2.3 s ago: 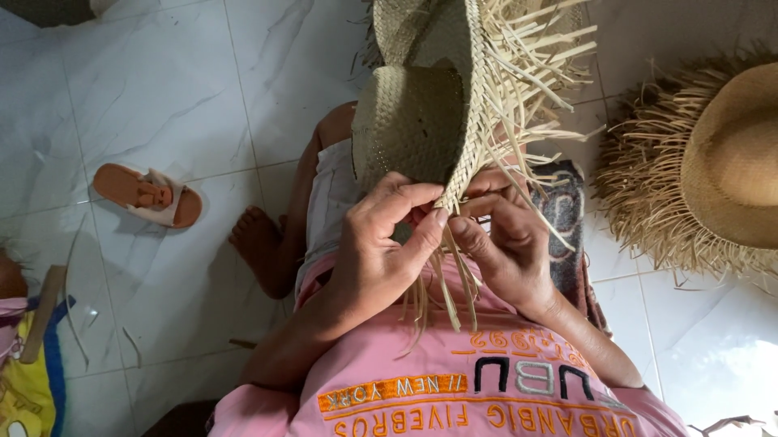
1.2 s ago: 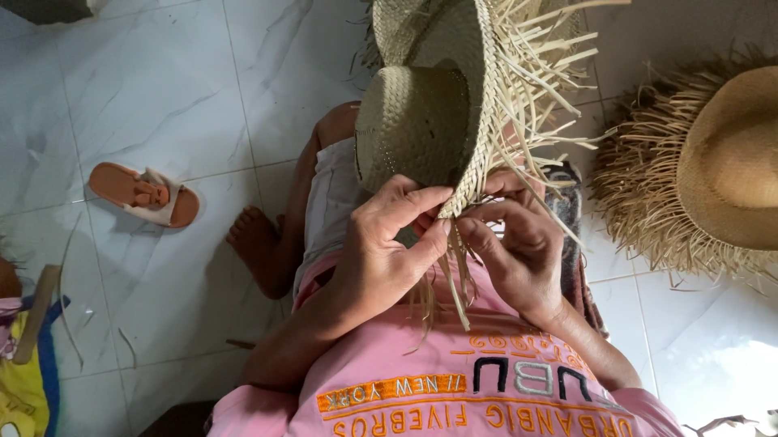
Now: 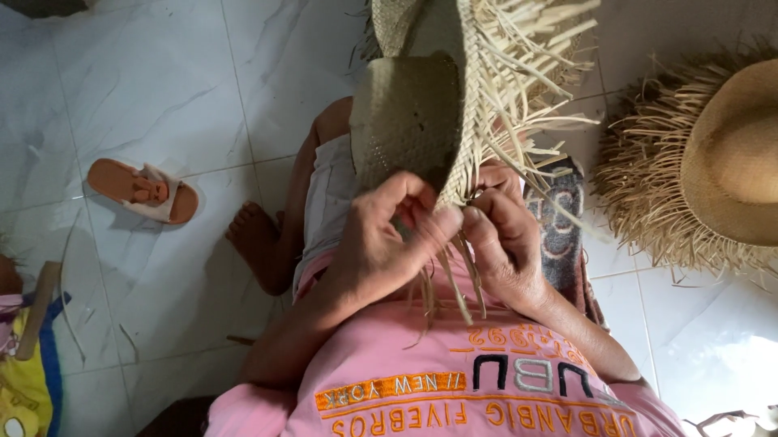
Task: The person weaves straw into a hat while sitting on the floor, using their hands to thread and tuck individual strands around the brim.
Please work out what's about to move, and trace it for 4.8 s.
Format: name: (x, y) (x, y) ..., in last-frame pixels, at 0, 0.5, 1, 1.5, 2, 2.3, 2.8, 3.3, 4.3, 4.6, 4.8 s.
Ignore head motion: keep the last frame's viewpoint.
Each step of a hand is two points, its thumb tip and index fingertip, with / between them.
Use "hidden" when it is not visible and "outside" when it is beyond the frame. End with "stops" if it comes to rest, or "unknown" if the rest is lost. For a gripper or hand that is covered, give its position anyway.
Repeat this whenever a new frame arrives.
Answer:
left hand: (455, 216)/(438, 210) (441, 193)/(447, 180) (444, 197)/(459, 182) (451, 215)/(465, 185) (452, 211)/(455, 185) (455, 215)/(462, 190) (458, 205)/(452, 199) (459, 205)/(451, 204) (430, 192)/(428, 183) (439, 191)/(439, 183) (438, 203)/(444, 178)
right hand: (469, 203)/(466, 228) (471, 213)/(494, 200) (466, 213)/(466, 209) (468, 210)/(482, 197) (461, 214)/(476, 200) (462, 216)/(473, 204) (464, 231)/(463, 229) (479, 230)/(472, 229) (458, 211)/(454, 225) (458, 220)/(471, 230) (463, 205)/(473, 203)

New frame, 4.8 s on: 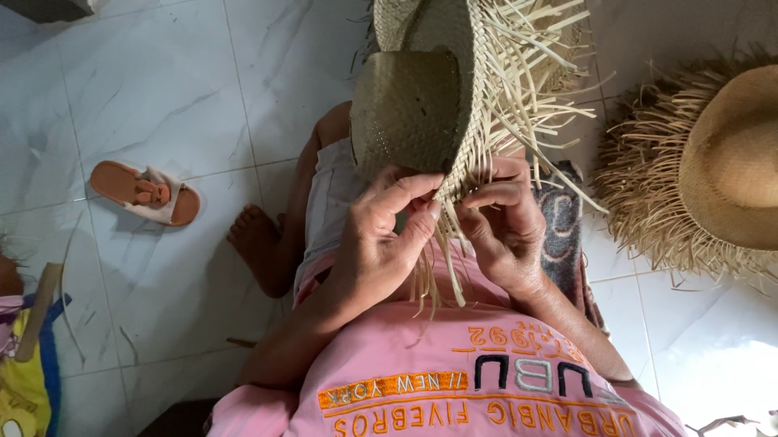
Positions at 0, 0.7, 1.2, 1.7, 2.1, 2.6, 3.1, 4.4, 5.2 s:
pale woven straw hat with long loose strands: (442, 95) (441, 95) (433, 96) (439, 93) (439, 93) (432, 94) (428, 99) (491, 169) (469, 172)
left hand: (438, 204)/(443, 179) (445, 206)/(446, 193) (437, 200)/(440, 195) (433, 203)/(438, 169) (444, 198)/(443, 183) (436, 193)/(432, 183) (427, 184)/(428, 185) (497, 265)/(463, 258) (453, 266)/(449, 253)
right hand: (462, 206)/(471, 204) (465, 226)/(459, 219) (463, 211)/(451, 208) (456, 208)/(467, 201) (470, 215)/(458, 208) (464, 217)/(450, 221) (447, 236)/(436, 233) (499, 260)/(540, 240) (598, 243)/(598, 226)

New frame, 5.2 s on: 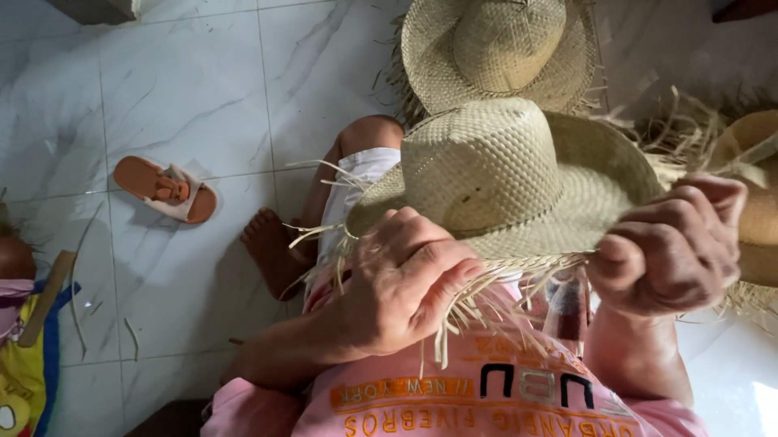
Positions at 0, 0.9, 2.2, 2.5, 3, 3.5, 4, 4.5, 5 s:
pale woven straw hat with long loose strands: (492, 182) (474, 194) (461, 206) (457, 204) (370, 226) (228, 70) (263, 119) (263, 119) (294, 133)
left hand: (474, 268)/(470, 256) (520, 277)/(501, 265) (479, 283)/(477, 277) (501, 304)/(463, 252) (270, 345)/(283, 298) (195, 173)/(201, 169) (284, 208)/(301, 216) (363, 140)/(353, 122) (358, 177)/(358, 169)
right hand: (612, 256)/(610, 243) (515, 250)/(543, 269) (569, 272)/(571, 257) (594, 240)/(587, 238) (549, 173)/(529, 208) (310, 110)/(333, 108) (387, 207)/(392, 202) (397, 210)/(403, 202) (413, 127)/(438, 110)

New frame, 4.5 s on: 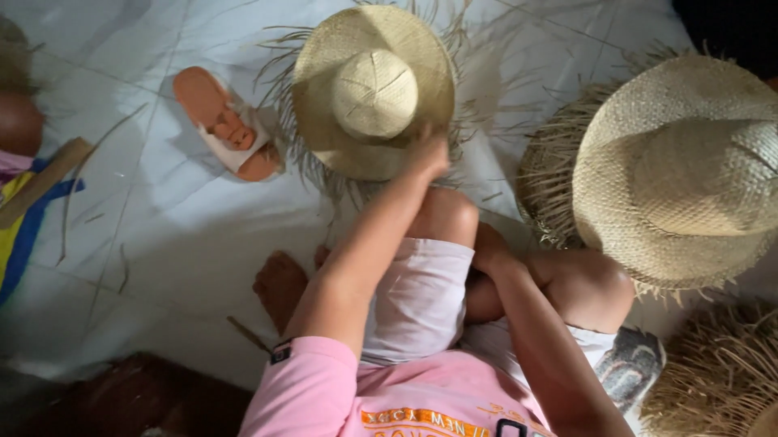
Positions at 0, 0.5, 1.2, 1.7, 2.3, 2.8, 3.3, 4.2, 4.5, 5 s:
pale woven straw hat with long loose strands: (374, 93) (394, 125) (424, 133) (428, 140) (427, 140) (425, 133) (423, 137) (417, 159) (440, 129) (445, 122)
left hand: (450, 158)/(447, 132) (427, 192)/(427, 180) (463, 198)/(460, 196) (472, 201)/(469, 198) (475, 207)/(469, 202) (453, 181)/(449, 188) (464, 188)/(457, 180) (439, 224)/(432, 230) (458, 186)/(466, 182) (468, 199)/(479, 175)
right hand: (450, 243)/(457, 236) (510, 174)/(541, 167) (487, 172)/(490, 167) (489, 186)/(490, 187) (485, 200)/(483, 188) (468, 194)/(474, 180) (476, 192)/(476, 172) (486, 192)/(483, 181) (482, 206)/(482, 201) (490, 186)/(489, 168)

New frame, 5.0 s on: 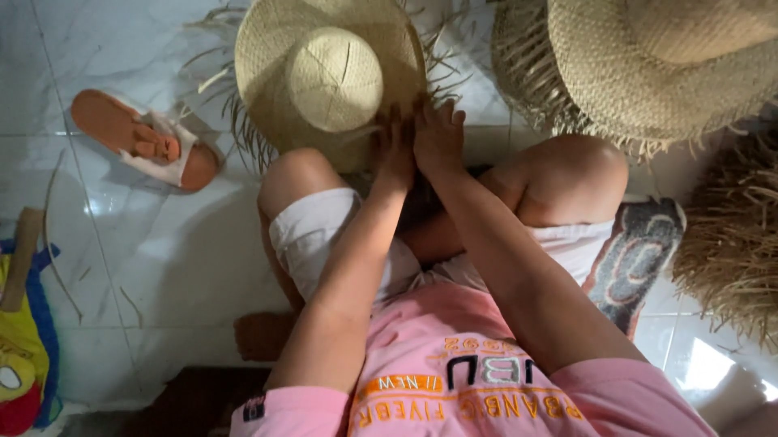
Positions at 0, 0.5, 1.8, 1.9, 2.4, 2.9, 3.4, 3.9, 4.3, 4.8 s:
pale woven straw hat with long loose strands: (332, 78) (329, 110) (341, 65) (338, 65) (341, 92) (348, 55) (349, 36) (346, 67) (347, 88) (354, 44)
left hand: (411, 143)/(412, 113) (413, 174)/(415, 139) (412, 140)/(412, 112) (412, 139)/(412, 110) (415, 158)/(415, 132) (402, 141)/(377, 120) (416, 120)/(414, 101) (415, 147)/(412, 123) (420, 161)/(421, 133) (401, 138)/(391, 115)
right hand: (423, 124)/(417, 103) (424, 123)/(395, 75) (428, 113)/(421, 96) (429, 107)/(421, 86) (430, 94)/(405, 44) (428, 112)/(432, 79) (425, 107)/(421, 86) (438, 104)/(422, 56) (407, 66)/(407, 38) (432, 106)/(439, 71)

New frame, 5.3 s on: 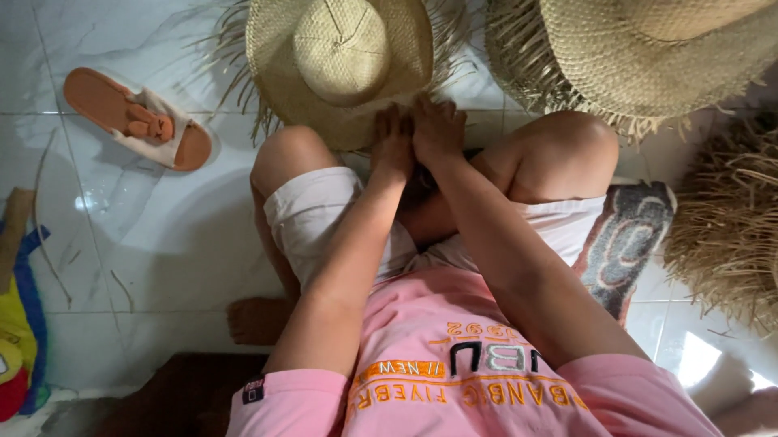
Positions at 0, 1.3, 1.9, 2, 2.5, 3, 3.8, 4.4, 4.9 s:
pale woven straw hat with long loose strands: (340, 56) (354, 63) (348, 61) (345, 65) (339, 89) (341, 84) (342, 60) (343, 94) (355, 49)
left hand: (410, 138)/(410, 111) (388, 154)/(356, 132) (407, 141)/(401, 125) (409, 146)/(401, 128) (418, 181)/(402, 140) (383, 168)/(376, 146) (407, 143)/(404, 121) (410, 178)/(408, 149) (385, 147)/(369, 126)
right hand: (425, 121)/(417, 99) (442, 120)/(437, 94) (429, 133)/(424, 111) (428, 135)/(423, 108) (419, 106)/(418, 77) (414, 123)/(420, 79) (427, 123)/(421, 94) (433, 113)/(420, 59) (427, 128)/(433, 102)

